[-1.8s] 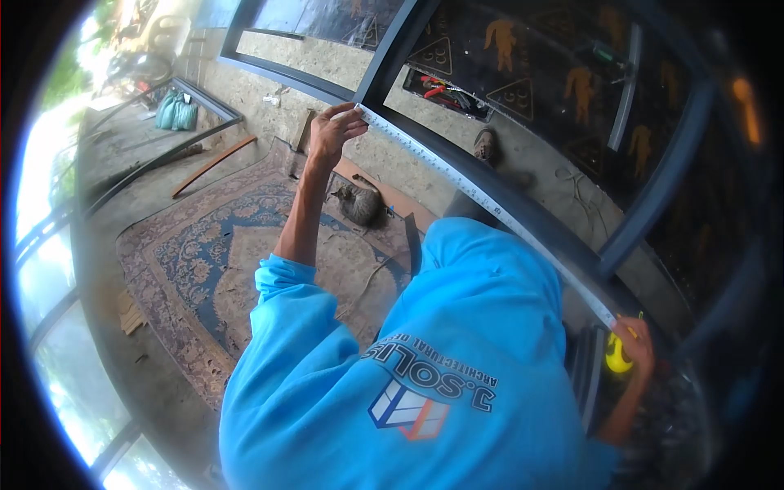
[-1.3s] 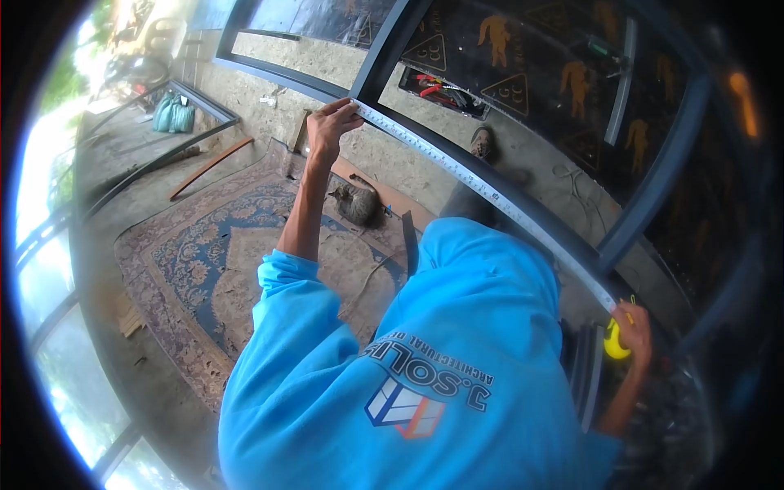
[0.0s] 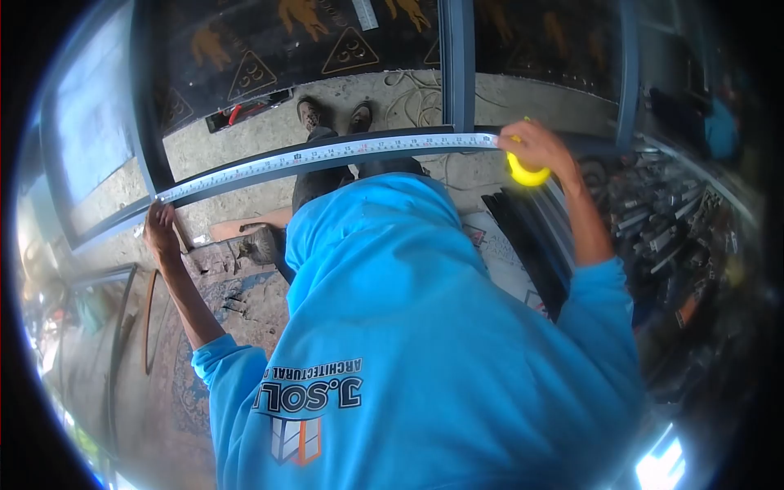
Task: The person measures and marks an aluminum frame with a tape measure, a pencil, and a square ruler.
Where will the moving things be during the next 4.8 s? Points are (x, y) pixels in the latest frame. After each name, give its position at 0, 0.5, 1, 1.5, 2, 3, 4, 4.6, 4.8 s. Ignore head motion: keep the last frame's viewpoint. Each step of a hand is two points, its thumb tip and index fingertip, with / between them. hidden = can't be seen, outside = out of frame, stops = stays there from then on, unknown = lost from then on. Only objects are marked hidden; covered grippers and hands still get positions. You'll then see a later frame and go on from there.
yellow tape measure: (528, 168) (521, 166) (520, 167) (524, 168) (285, 34) outside stops
yellow pencil: hidden hidden hidden (517, 133) hidden hidden (199, 275) (183, 255) (160, 243)
metal combination square ruler: (364, 12) (364, 12) (364, 12) (364, 12) (364, 12) outside (159, 227) stops
left hand: (161, 207)/(157, 199) (150, 209)/(155, 201) (149, 207)/(155, 200) (150, 198)/(157, 188) (127, 214)/(130, 209) (139, 266)/(138, 261) (155, 230)/(151, 208) stops
right hand: (499, 141)/(505, 143) (495, 141)/(500, 140) (497, 142)/(500, 140) (486, 150)/(491, 145) (231, 24)/(264, 12) (325, 59)/(334, 47) (181, 267)/(183, 259) (176, 246)/(177, 233) (155, 241)/(152, 228)

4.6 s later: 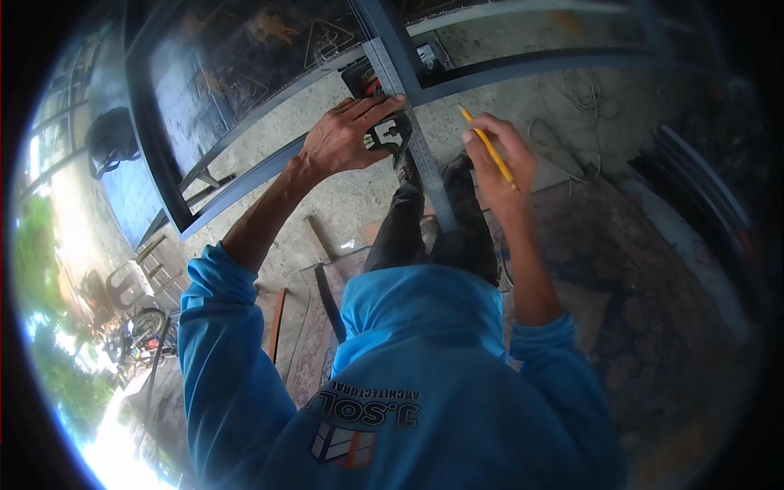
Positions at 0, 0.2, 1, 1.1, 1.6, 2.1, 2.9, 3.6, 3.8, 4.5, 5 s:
yellow pencil: (489, 148) (443, 131) (473, 175) (480, 178) (468, 177) (488, 143) (482, 156) (531, 10) outside outside hidden
metal combination square ruler: (410, 132) (409, 130) (411, 130) (410, 129) (422, 124) (421, 125) (424, 125) outside outside stops
left hand: (380, 149)/(401, 99) (377, 147)/(398, 99) (376, 144)/(399, 97) (377, 148)/(399, 100) (392, 143)/(417, 94) (390, 143)/(414, 95) (391, 140)/(418, 94) (372, 70)/(367, 73) (409, 59)/(383, 69) (371, 83)/(350, 80) outside
right hand: (478, 132)/(480, 113) (432, 128)/(427, 107) (467, 172)/(465, 168) (466, 173)/(460, 173) (445, 165)/(437, 169) (471, 135)/(472, 117) (463, 157)/(458, 152) (594, 46)/(593, 47) outside outside outside

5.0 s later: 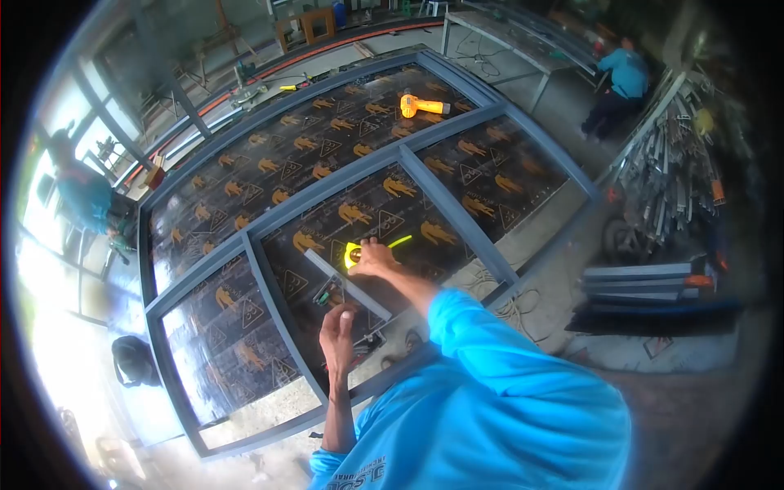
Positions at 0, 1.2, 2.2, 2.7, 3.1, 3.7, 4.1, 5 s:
yellow tape measure: (355, 256) (483, 252) (396, 176) (379, 185) (376, 175) (372, 172) (371, 185) (372, 182)
yellow pencil: hidden (499, 187) (485, 130) (491, 130) (490, 125) (487, 126) (488, 129) (423, 163)
left hand: (348, 314)/(344, 307) (484, 229)/(480, 239) (400, 158)/(395, 159) (376, 174)/(375, 170) (374, 162)/(371, 160) (374, 157)/(374, 151) stops
right hand: (350, 270)/(366, 245) (491, 197)/(494, 196) (476, 114)/(477, 119) (483, 115)/(484, 119) (484, 110)/(483, 113) (482, 110)/(480, 114) (483, 112)/(481, 116) (413, 172)/(415, 162)

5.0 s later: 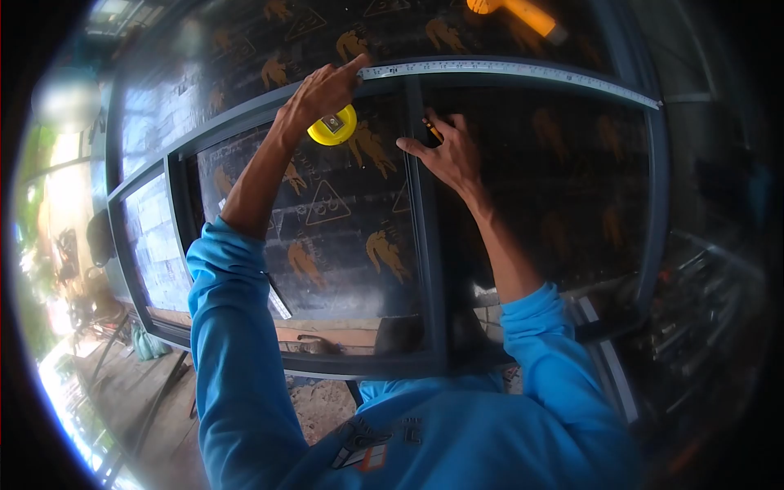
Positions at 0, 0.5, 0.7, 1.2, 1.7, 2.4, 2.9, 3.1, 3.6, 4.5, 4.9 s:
yellow pencil: (435, 131) (435, 133) (436, 133) (429, 132) (434, 143) (437, 148) stops
right hand: (399, 146)/(428, 115) (409, 144)/(431, 116) (410, 143)/(430, 117) (411, 141)/(429, 115) (414, 143)/(433, 137) (416, 144)/(433, 137) (414, 146)/(432, 138) stops

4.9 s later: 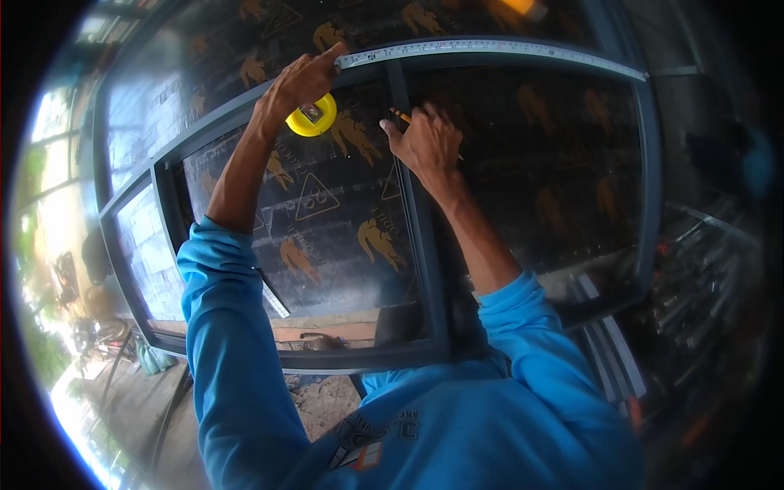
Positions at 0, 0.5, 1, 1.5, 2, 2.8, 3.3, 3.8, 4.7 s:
yellow tape measure: (311, 114) (312, 113) (311, 114) (311, 114) (311, 114) (284, 226) (339, 360) (300, 262) (297, 261)
yellow pencil: (424, 132) (423, 132) (424, 132) (424, 132) (427, 129) (491, 154) (462, 248) (502, 128) (426, 257)
metal combination square ruler: (272, 295) (272, 295) (272, 295) (272, 295) (272, 295) (272, 295) (272, 295) (272, 295) (133, 299)
left hand: (333, 67)/(344, 53) (334, 67)/(345, 54) (333, 68)/(344, 50) (333, 68)/(343, 50) (333, 68)/(344, 52) (271, 179)/(273, 164) (333, 328)/(307, 296) (275, 238)/(267, 231) (171, 272)/(166, 254)
right hand: (392, 128)/(416, 125) (397, 129)/(415, 124) (397, 128)/(416, 124) (394, 127)/(415, 123) (390, 124)/(428, 112) (466, 123)/(468, 114) (458, 201)/(416, 225) (487, 118)/(474, 111) (399, 249)/(393, 228)

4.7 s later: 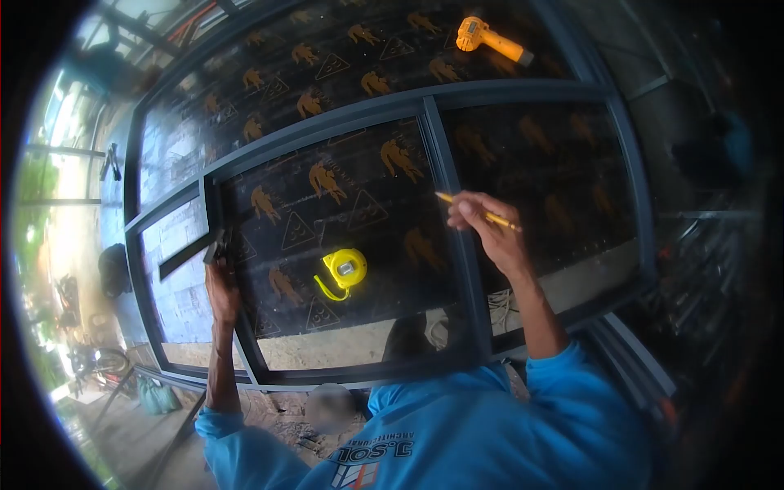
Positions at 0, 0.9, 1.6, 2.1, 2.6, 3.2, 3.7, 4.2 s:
yellow pencil: (480, 213) (460, 61) (476, 65) (474, 69) (459, 73) (455, 81) (453, 79) (474, 83)
metal combination square ruler: (202, 247) (443, 83) (445, 89) (442, 90) stops
left hand: (223, 262)/(219, 246) (410, 68)/(398, 85) (415, 83)/(402, 93) stops
right hand: (463, 205)/(453, 198) (443, 59)/(442, 56) (464, 55)/(460, 59) (459, 62)/(455, 62) (447, 76)/(443, 76) (440, 85)/(436, 84) (439, 80)/(439, 86) (456, 82)/(452, 84)

